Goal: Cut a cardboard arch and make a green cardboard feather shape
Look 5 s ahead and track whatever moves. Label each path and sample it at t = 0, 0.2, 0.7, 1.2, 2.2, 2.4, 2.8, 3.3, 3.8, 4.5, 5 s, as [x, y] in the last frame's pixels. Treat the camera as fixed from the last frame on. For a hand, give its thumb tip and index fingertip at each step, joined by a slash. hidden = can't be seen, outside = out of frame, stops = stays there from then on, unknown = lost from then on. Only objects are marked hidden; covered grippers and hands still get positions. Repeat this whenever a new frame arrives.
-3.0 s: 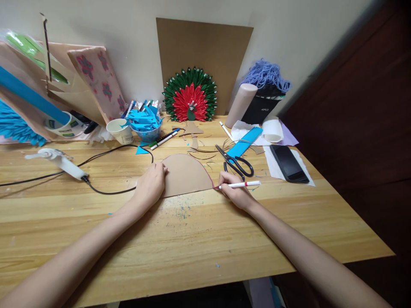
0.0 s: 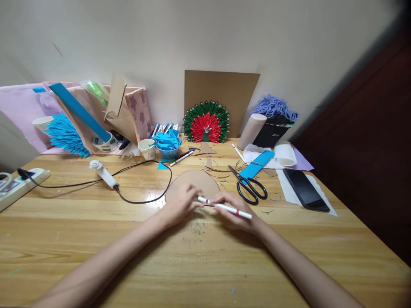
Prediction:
cardboard semicircle: [194, 184] [200, 188] [184, 172] [184, 166] [193, 173] [192, 172] [185, 169] [186, 171] [185, 172] [184, 174] [186, 175]
white marker with red band: [226, 208] [232, 182] [234, 171] stops
black scissors: [247, 185] [247, 185] [243, 183] [245, 190] [232, 197] [232, 198] [232, 199] [230, 200] [230, 203] [231, 203] [229, 195]
left hand: [200, 204]/[198, 194] [190, 195]/[180, 172] [168, 168]/[170, 168] [163, 168]/[167, 167] [173, 173]/[175, 173] [172, 172]/[175, 173] [168, 166]/[169, 168] [169, 167]/[170, 169] stops
right hand: [219, 206]/[215, 204] [232, 182]/[222, 178] [248, 193]/[253, 190] [258, 177]/[231, 191] [238, 188]/[222, 201] [234, 190]/[223, 202] [231, 196]/[226, 207] [228, 197]/[224, 207] [231, 198]/[223, 211] [235, 197]/[221, 212] [220, 191]/[223, 202]

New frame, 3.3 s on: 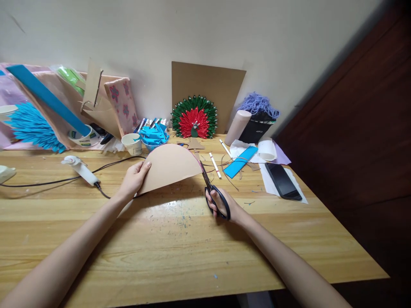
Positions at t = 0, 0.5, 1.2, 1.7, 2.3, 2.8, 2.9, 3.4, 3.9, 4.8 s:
cardboard semicircle: [171, 166] [169, 167] [169, 169] [171, 170] [190, 170] [193, 174] [193, 172] [182, 176] [172, 175] [176, 181]
black scissors: [214, 193] [213, 196] [214, 197] [213, 189] [225, 177] [227, 177] [227, 176] [217, 186] [217, 192] [214, 198]
left hand: [154, 162]/[156, 165] [152, 163]/[153, 168] [155, 164]/[153, 170] [155, 164]/[156, 168] [165, 176]/[168, 172] [169, 183]/[171, 178] [168, 178]/[168, 175] [170, 175]/[171, 172] [169, 182]/[169, 174] [169, 183]/[170, 179]
right hand: [211, 191]/[209, 201] [214, 191]/[208, 205] [218, 190]/[206, 205] [205, 186]/[208, 196] [213, 178]/[216, 176] [216, 178]/[220, 175] [216, 178]/[220, 175] [204, 190]/[208, 188] [226, 180]/[202, 198] [209, 193]/[210, 205]

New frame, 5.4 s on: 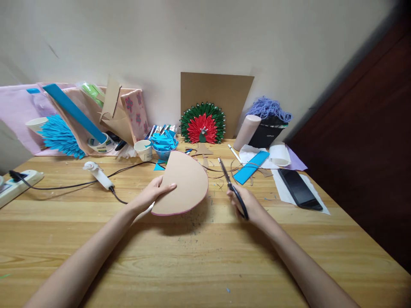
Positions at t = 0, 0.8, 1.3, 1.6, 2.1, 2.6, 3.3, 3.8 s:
cardboard semicircle: [183, 183] [193, 172] [201, 169] [202, 168] [201, 168] [207, 169] [207, 172] [205, 171]
black scissors: [234, 191] [250, 182] stops
left hand: [176, 183]/[178, 180] [196, 182]/[194, 177] [178, 181]/[181, 175] [177, 184]/[181, 170] [177, 185]/[181, 172] [185, 187]/[183, 177] [184, 185]/[183, 182] [183, 183]/[182, 181]
right hand: [223, 190]/[229, 198] [221, 184]/[218, 185] [225, 183]/[221, 172] [226, 184]/[222, 172] [225, 185]/[223, 168] [219, 185]/[230, 166] [225, 183]/[223, 175] [226, 181]/[224, 178]

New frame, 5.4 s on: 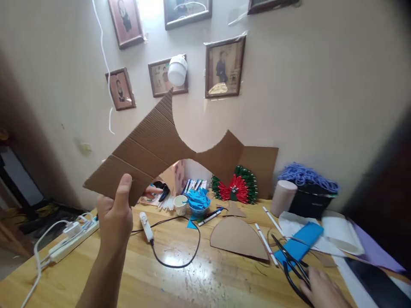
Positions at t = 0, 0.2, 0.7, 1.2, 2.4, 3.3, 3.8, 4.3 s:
black scissors: hidden [300, 266] [288, 277] [281, 274] [275, 279] [289, 266] [330, 271] [318, 266]
large pointed cardboard scrap: [146, 154] [191, 170] [221, 209] [222, 223] [149, 164] [159, 172] stops
small flared cardboard piece: hidden hidden hidden [292, 252] [292, 252] [292, 252] [285, 252] [241, 292]
left hand: [131, 174]/[138, 177] [186, 190]/[190, 192] [220, 222]/[228, 232] [224, 237]/[229, 246] [135, 168]/[131, 172] [161, 166]/[153, 163] [270, 249]/[262, 237] [231, 279]/[221, 289]

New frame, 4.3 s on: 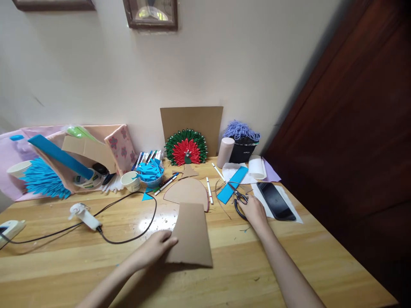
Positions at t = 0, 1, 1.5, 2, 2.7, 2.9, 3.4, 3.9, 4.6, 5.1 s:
small flared cardboard piece: [191, 235] [196, 217] [196, 217] [196, 217] [196, 217] [196, 217] [200, 225] [196, 204] [194, 218] [194, 218]
white marker with black band: [218, 172] [218, 172] [220, 171] [231, 182] [221, 246] [257, 205] [202, 193] [224, 224] [223, 225] [220, 233]
left hand: [180, 233]/[172, 243] [175, 227]/[174, 226] [178, 228]/[178, 222] [183, 237]/[180, 223] [193, 258]/[191, 265] [171, 230]/[168, 249] [168, 238]/[171, 249] [146, 216]/[151, 214] [191, 221]/[190, 217] [188, 219]/[190, 219]
right hand: [239, 199]/[242, 200] [193, 171]/[196, 172] [220, 175]/[222, 172] [214, 186]/[216, 187] [204, 250]/[202, 258] [238, 200]/[236, 207] [195, 207]/[198, 198] [207, 224]/[216, 232] [208, 221]/[205, 220] [202, 227]/[202, 227]

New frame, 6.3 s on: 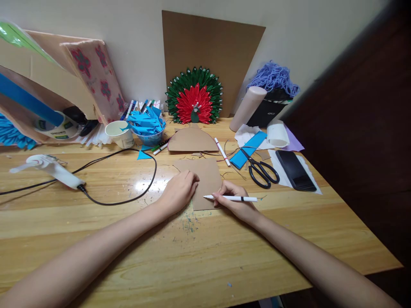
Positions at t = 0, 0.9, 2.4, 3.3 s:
right hand: [213, 194]/[219, 199] [213, 195]/[221, 202] [216, 195]/[228, 202] [219, 192]/[232, 200]

